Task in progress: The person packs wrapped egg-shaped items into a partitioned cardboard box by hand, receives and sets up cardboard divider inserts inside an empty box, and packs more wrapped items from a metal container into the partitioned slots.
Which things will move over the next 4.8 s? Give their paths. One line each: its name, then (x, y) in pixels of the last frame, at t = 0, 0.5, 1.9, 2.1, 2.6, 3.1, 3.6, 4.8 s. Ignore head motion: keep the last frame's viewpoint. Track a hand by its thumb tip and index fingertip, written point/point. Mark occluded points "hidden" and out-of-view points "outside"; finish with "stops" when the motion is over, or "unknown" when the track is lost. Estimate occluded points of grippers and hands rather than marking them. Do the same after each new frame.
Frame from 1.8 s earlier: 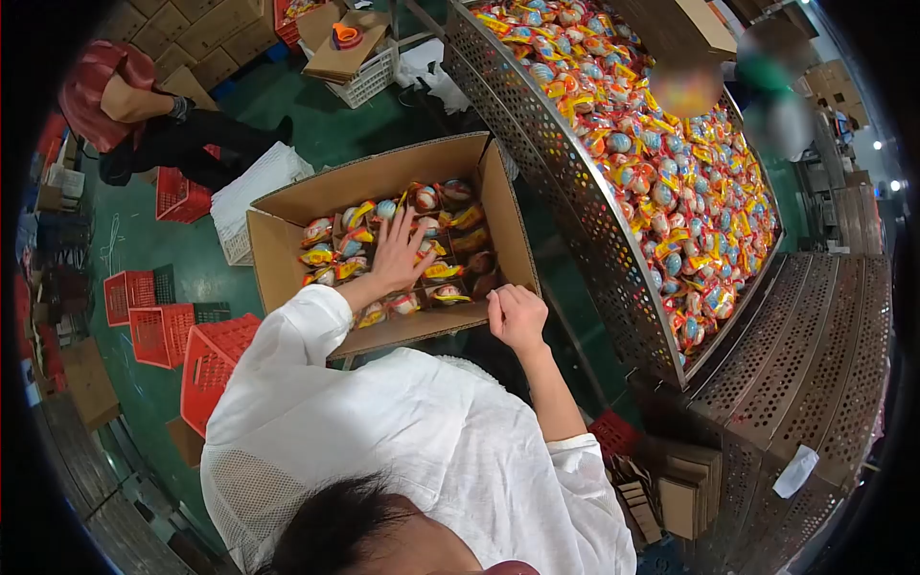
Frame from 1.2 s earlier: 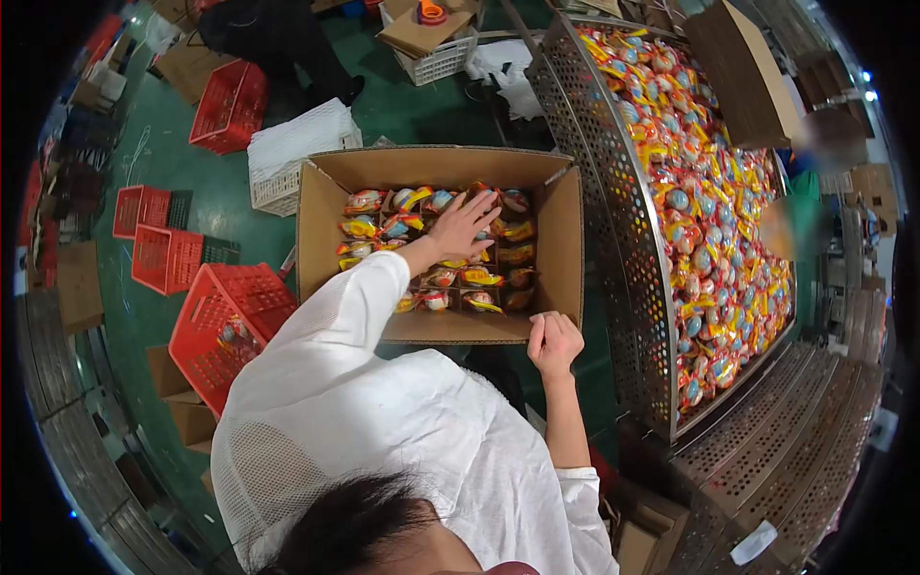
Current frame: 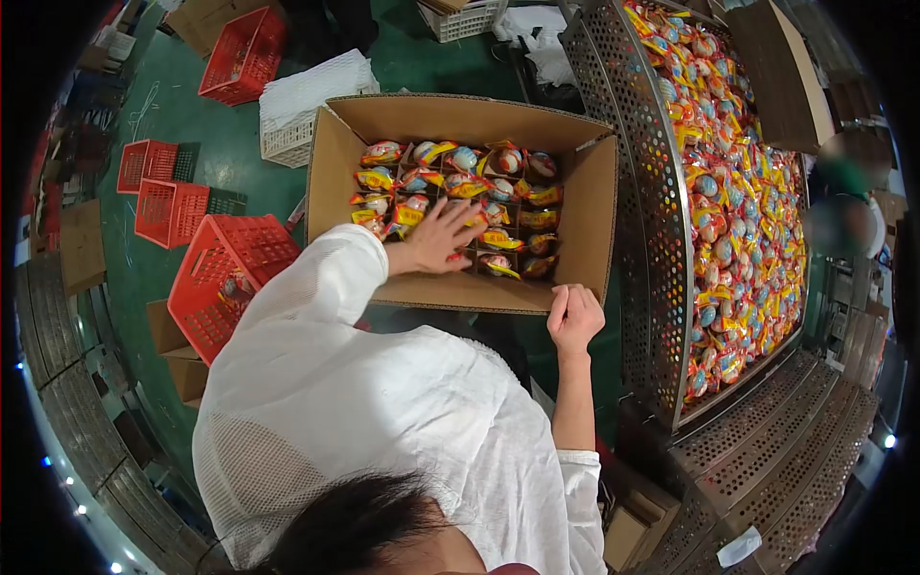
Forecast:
left hand: (469, 257)/(484, 219) (450, 220)/(461, 170) unknown
right hand: (565, 288)/(561, 294) (562, 288)/(556, 295) outside outside outside unknown

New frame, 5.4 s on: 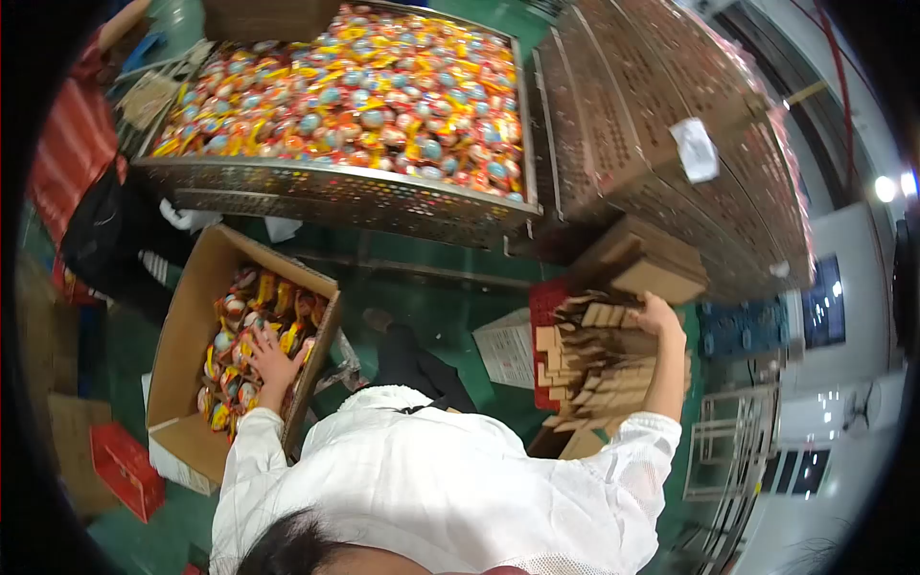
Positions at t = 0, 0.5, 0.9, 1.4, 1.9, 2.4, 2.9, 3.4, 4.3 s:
flat cardboard sheet: (658, 279) (658, 279) (652, 272) (660, 291) (581, 243) (155, 428) (191, 369) (235, 369) (249, 366)
right hand: (632, 313)/(642, 298) (630, 240)/(639, 239) (638, 272)/(653, 261) (678, 279)/(678, 266) (748, 196)/(747, 185) (71, 287)/(55, 265) (222, 257)/(209, 202) (259, 319)/(238, 275) (284, 291)/(268, 291)

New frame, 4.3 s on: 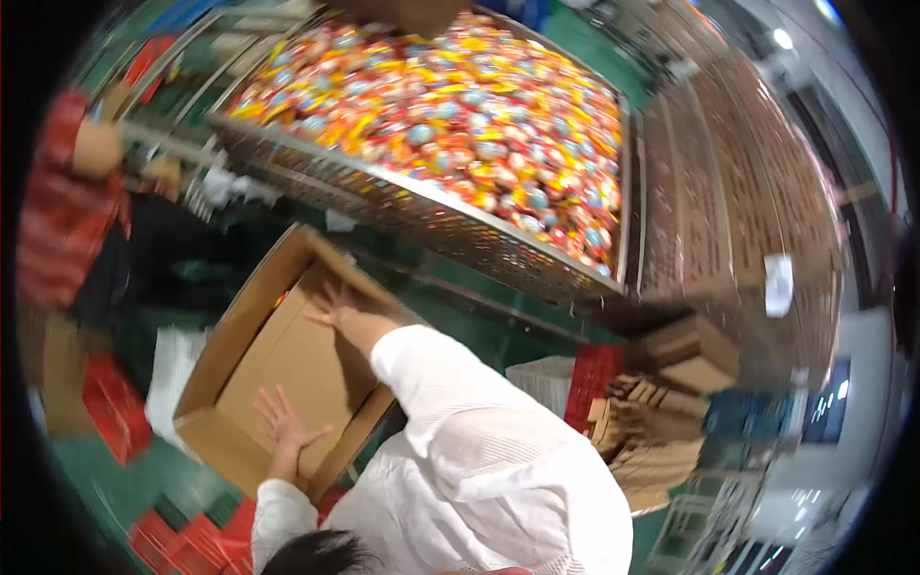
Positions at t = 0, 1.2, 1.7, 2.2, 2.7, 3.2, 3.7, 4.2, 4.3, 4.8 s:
cardboard grid divider: hidden (668, 401) (619, 420) (513, 447) (295, 456) (290, 386) (278, 377) (300, 386) stops
left hand: (331, 433)/(275, 387) (280, 396)/(259, 388) (319, 424)/(294, 406) unknown
right hand: (347, 300)/(328, 295) (672, 410)/(683, 394) (681, 407)/(685, 395) unknown

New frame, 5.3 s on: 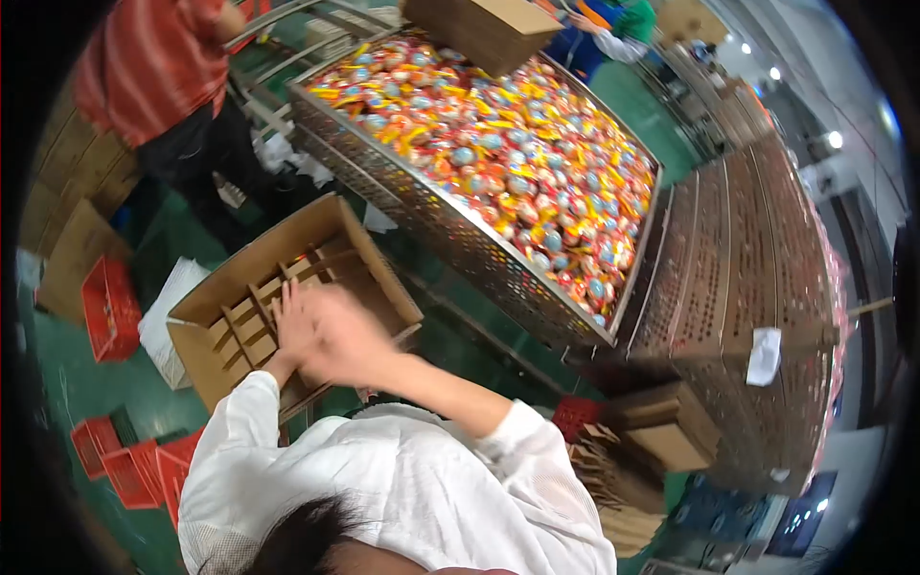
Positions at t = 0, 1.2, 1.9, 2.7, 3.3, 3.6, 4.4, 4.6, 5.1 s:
wrapped toy egg: hidden (497, 137) (490, 115) (250, 526) hidden hidden hidden hidden hidden
left hand: (326, 318)/(308, 285) (503, 167)/(496, 125) (504, 125)/(477, 107) (239, 538)/(239, 526) (463, 169)/(454, 156) (516, 190)/(530, 149) (523, 187)/(532, 148) (516, 186)/(530, 150) (513, 184)/(525, 149)
right hand: (320, 346)/(312, 317) (525, 192)/(535, 149) (521, 193)/(533, 144) (512, 192)/(530, 151) (518, 189)/(532, 154) (521, 190)/(533, 155) (533, 189)/(535, 150) (529, 186)/(533, 152) (527, 179)/(535, 149)

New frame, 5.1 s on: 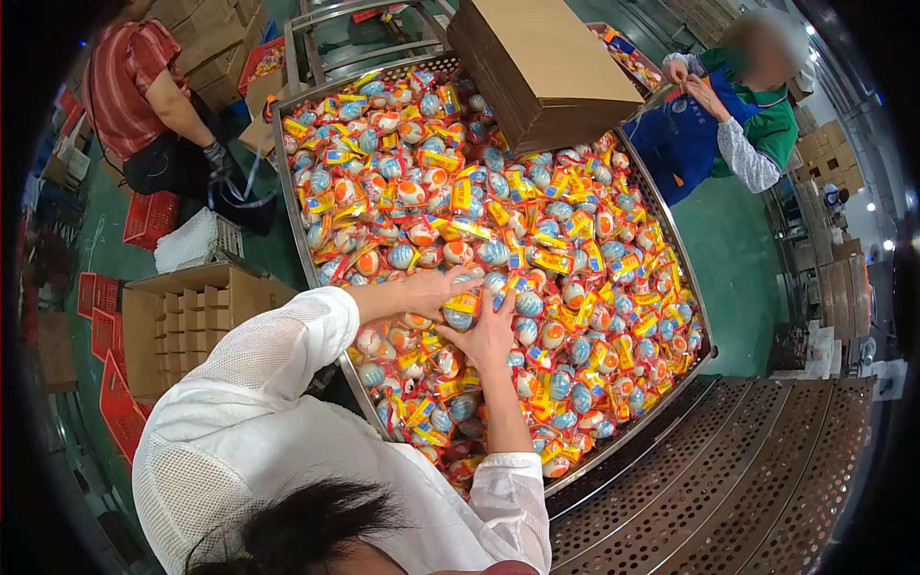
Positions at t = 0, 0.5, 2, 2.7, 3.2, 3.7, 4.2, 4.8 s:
right hand: (452, 326)/(488, 288) (457, 326)/(491, 298) (471, 299)/(523, 284) (484, 398)/(549, 386) (580, 407)/(622, 415) (499, 422)/(561, 431) (483, 402)/(544, 376) (499, 385)/(511, 354)

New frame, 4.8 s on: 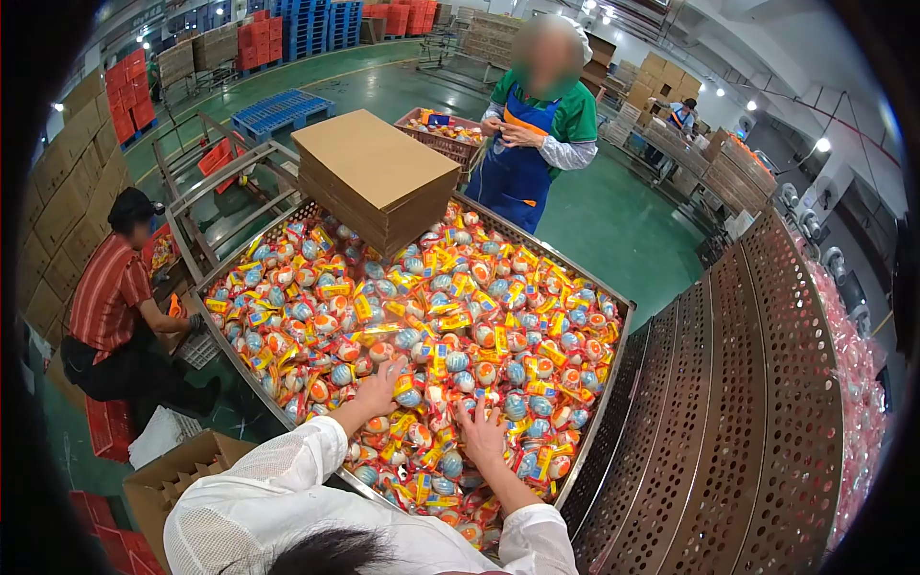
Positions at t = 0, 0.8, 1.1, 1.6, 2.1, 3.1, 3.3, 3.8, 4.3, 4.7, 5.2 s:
handful of wrapped toy eggs: (404, 387) (403, 387) (403, 387) (403, 388) (404, 388) (403, 388) (401, 387) (406, 389) (397, 416) (322, 463) (213, 520)
handful of wrapped toy eggs: (476, 410) (478, 412) (477, 414) (478, 418) (475, 420) (485, 424) (483, 423) (486, 426) (492, 419) (469, 418) (285, 453)
left hand: (394, 407)/(401, 360) (395, 404)/(401, 359) (396, 405)/(401, 359) (395, 404)/(401, 360) (395, 405)/(400, 360) (394, 406)/(400, 360) (394, 406)/(400, 362) (399, 407)/(410, 360) (408, 402)/(414, 400) (324, 460)/(343, 460) (223, 529)/(202, 498)
right hand: (467, 431)/(460, 402) (476, 451)/(472, 409) (476, 453)/(472, 410) (475, 455)/(471, 413) (474, 458)/(471, 422) (474, 460)/(481, 425) (472, 457)/(479, 426) (475, 446)/(484, 422) (491, 430)/(508, 416) (467, 419)/(469, 406) (301, 476)/(288, 446)

